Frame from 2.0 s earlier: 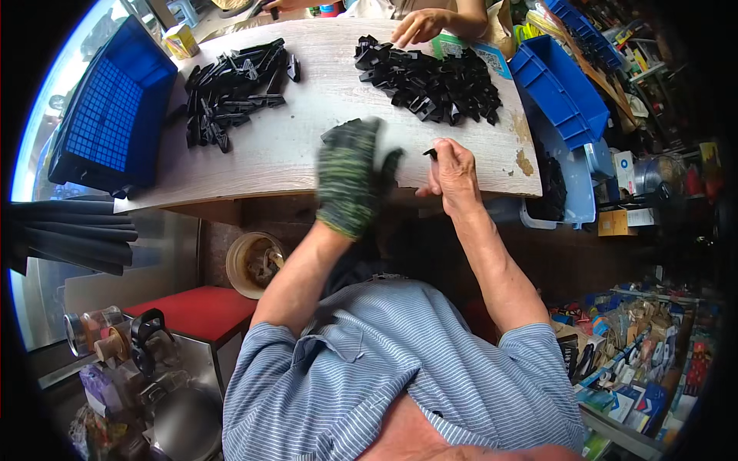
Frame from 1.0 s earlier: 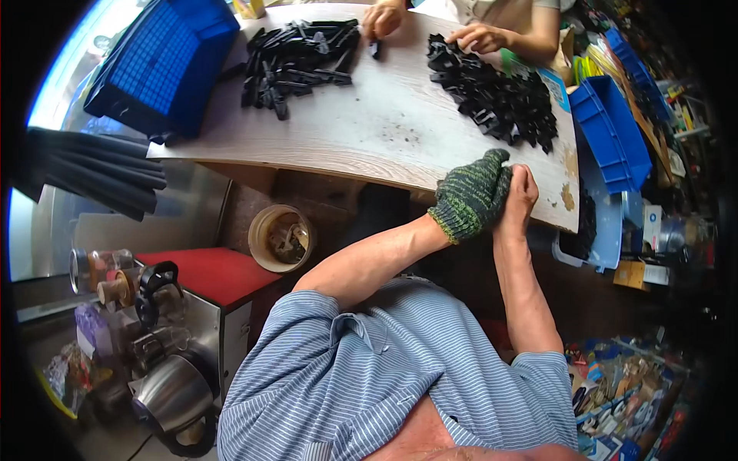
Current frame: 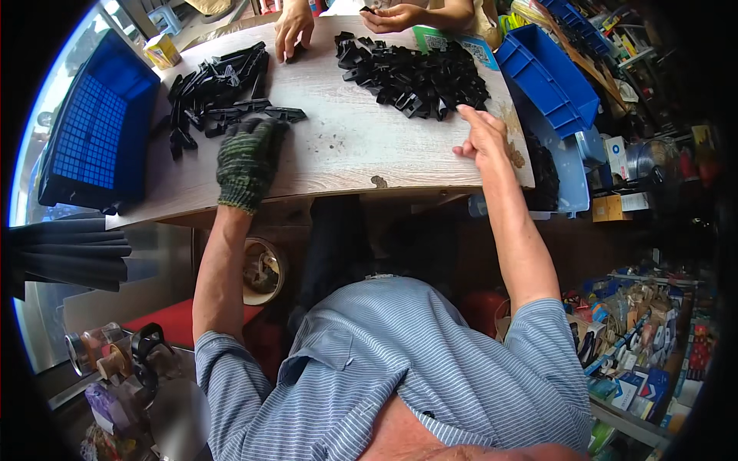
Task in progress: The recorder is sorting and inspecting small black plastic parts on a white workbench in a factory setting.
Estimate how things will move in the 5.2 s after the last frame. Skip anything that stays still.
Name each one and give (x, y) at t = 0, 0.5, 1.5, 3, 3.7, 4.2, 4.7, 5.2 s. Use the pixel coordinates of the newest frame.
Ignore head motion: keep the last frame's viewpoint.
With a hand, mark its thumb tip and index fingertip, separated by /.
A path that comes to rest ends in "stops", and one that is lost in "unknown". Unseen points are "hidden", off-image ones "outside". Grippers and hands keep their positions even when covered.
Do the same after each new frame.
long black plastic part: hidden (320, 131) (325, 134) (317, 137) (317, 137) (400, 162) (473, 135) (521, 119)
long black plastic part: (285, 114) (287, 110) (287, 110) (287, 110) (287, 110) (287, 110) (287, 110) (295, 103)
left hand: (281, 131)/(279, 124) (318, 128)/(311, 111) (323, 139)/(317, 125) (425, 138)/(428, 140) (383, 159)/(373, 135) (388, 164)/(386, 155) (421, 159)/(410, 136) (291, 115)/(295, 100)
right hand: (462, 104)/(465, 115) (445, 101)/(450, 109) (437, 107)/(443, 113) (430, 146)/(426, 144) (416, 138)/(410, 160) (431, 134)/(418, 151) (431, 141)/(432, 161) (547, 115)/(534, 130)

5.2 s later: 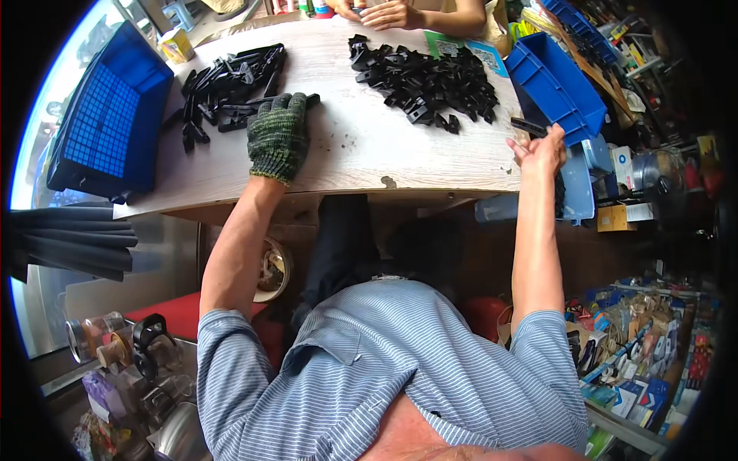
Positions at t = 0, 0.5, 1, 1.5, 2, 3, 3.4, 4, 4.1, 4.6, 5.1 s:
long black plastic part: (308, 101) (336, 105) (330, 112) (337, 107) (428, 154) (425, 150) (428, 155) (423, 152) (433, 151) hidden hidden
left hand: (304, 114)/(308, 99) (335, 113)/(328, 104) (439, 152)/(434, 141) (346, 116)/(339, 105) (412, 156)/(412, 146) (404, 155)/(408, 142) (413, 148)/(416, 138) (400, 146)/(402, 136) (410, 146)/(412, 136) (444, 153)/(441, 145) (437, 162)/(433, 145)
right hand: (554, 122)/(541, 136) (453, 112)/(465, 126) (447, 126)/(445, 141) (434, 126)/(434, 150) (448, 131)/(436, 142) (447, 133)/(440, 151) (444, 139)/(438, 154) (446, 138)/(439, 154) (451, 137)/(444, 153) (455, 140)/(450, 161) (450, 140)/(442, 154)

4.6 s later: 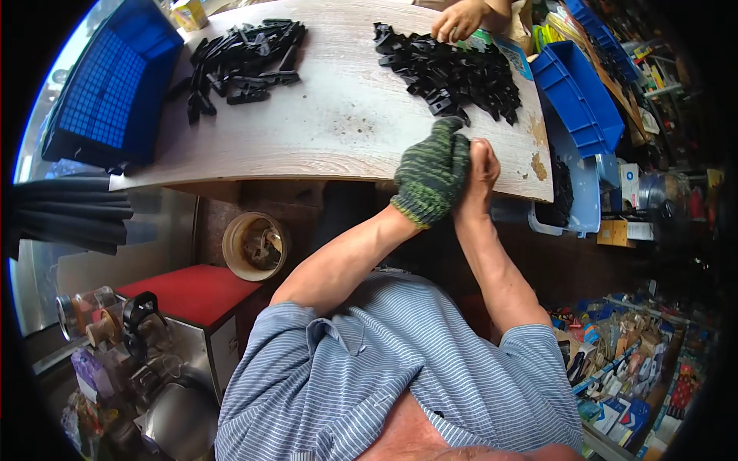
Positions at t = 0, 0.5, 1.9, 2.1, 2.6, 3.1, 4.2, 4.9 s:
long black plastic part: (248, 97) (248, 97) (248, 97) (248, 97) (248, 97) (248, 97) (422, 152) hidden
small black plastic clip: hidden hidden hidden hidden hidden (471, 132) (453, 140) hidden
left hand: (466, 152)/(463, 143) (457, 160)/(453, 142) (336, 108)/(330, 88) (262, 104)/(263, 96) (370, 121)/(373, 103) (442, 146)/(437, 128) (410, 154)/(411, 139) (447, 155)/(449, 141)
right hand: (478, 140)/(469, 160) (472, 139)/(462, 153) (494, 135)/(482, 160) (574, 142)/(555, 150) (456, 115)/(464, 105) (470, 115)/(472, 126) (468, 130)/(453, 144) (463, 136)/(460, 156)

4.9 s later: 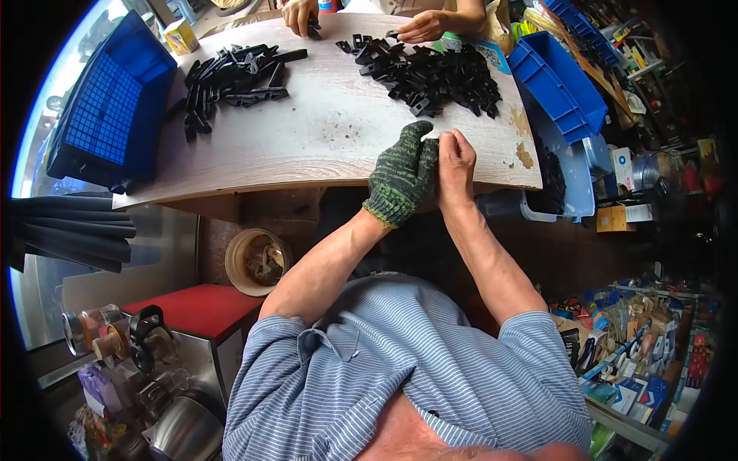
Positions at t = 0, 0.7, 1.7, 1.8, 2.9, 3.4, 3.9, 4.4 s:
long black plastic part: hidden hidden (319, 121) (319, 120) (306, 124) (306, 124) (319, 120) (405, 137)
left hand: (430, 150)/(431, 137) (250, 107)/(249, 93) (319, 120)/(319, 101) (320, 120)/(319, 101) (406, 124)/(400, 116) (411, 119)/(410, 102) (316, 128)/(305, 121) (387, 137)/(388, 128)
right hand: (444, 131)/(442, 150) (481, 108)/(482, 122) (408, 103)/(415, 105) (408, 102)/(416, 104) (411, 100)/(413, 106) (423, 93)/(414, 114) (427, 108)/(422, 135) (423, 116)/(414, 131)

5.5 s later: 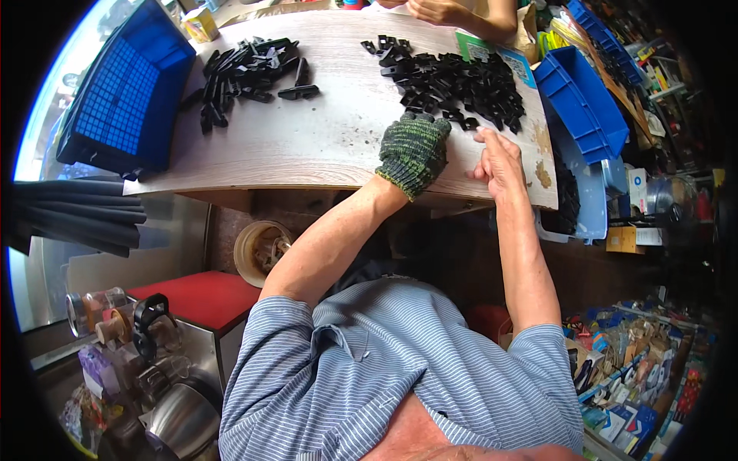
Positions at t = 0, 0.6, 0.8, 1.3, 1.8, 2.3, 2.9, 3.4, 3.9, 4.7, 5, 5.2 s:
long black plastic part: (299, 92) (299, 92) (299, 92) (309, 94) (319, 95) (443, 160) (507, 146) (545, 139) hidden hidden hidden hidden
long black plastic part: hidden hidden hidden hidden hidden hidden hidden hidden hidden (357, 99) (357, 99) (371, 106)
small black plastic clip: hidden hidden hidden hidden hidden hidden hidden hidden (468, 122) (456, 133) (450, 138) (446, 141)
left hand: (438, 145)/(438, 136) (445, 140)/(439, 125) (441, 143)/(441, 136) (347, 105)/(334, 87) (320, 98)/(309, 94) (425, 161)/(426, 150) (460, 154)/(451, 128) (259, 99)/(265, 84) (328, 111)/(337, 92) (434, 148)/(439, 135) (428, 127)/(422, 122) (373, 101)/(360, 91)
right hand: (485, 127)/(477, 138) (460, 128)/(452, 142) (456, 131)/(451, 143) (453, 125)/(447, 149) (461, 129)/(452, 151) (470, 134)/(453, 142) (467, 140)/(468, 157) (565, 134)/(553, 141) (472, 126)/(477, 119) (446, 138)/(442, 146) (442, 135)/(439, 147) (453, 130)/(447, 149)

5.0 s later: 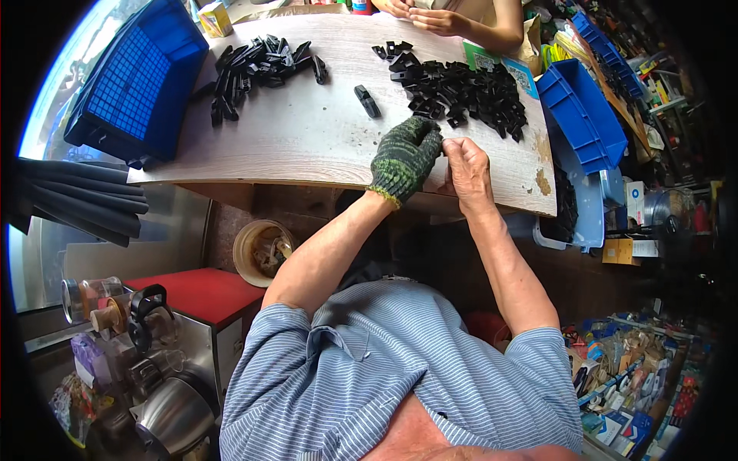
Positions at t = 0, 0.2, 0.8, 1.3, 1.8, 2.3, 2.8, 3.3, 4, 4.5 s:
long black plastic part: (367, 101) (380, 109) (424, 136) (483, 141) (524, 147) hidden hidden hidden hidden hidden
small black plastic clip: hidden hidden hidden hidden hidden (453, 138) (457, 145) (462, 152) stops
long black plastic part: hidden hidden hidden (332, 71) (332, 71) (332, 71) (332, 71) (352, 75) (393, 120) (398, 128)
left hand: (435, 132)/(429, 127) (383, 104)/(371, 94) (413, 144)/(411, 140) (464, 155)/(459, 141) (421, 122)/(423, 114) (447, 143)/(441, 143) (444, 163)/(446, 145) (356, 76)/(345, 78) (391, 125)/(386, 107) (401, 136)/(394, 128)
right hand: (448, 140)/(445, 151) (460, 136)/(453, 154) (474, 138)/(463, 154) (476, 143)/(472, 160) (541, 143)/(525, 155) (468, 139)/(457, 140) (457, 142)/(455, 164) (472, 140)/(462, 157) stops

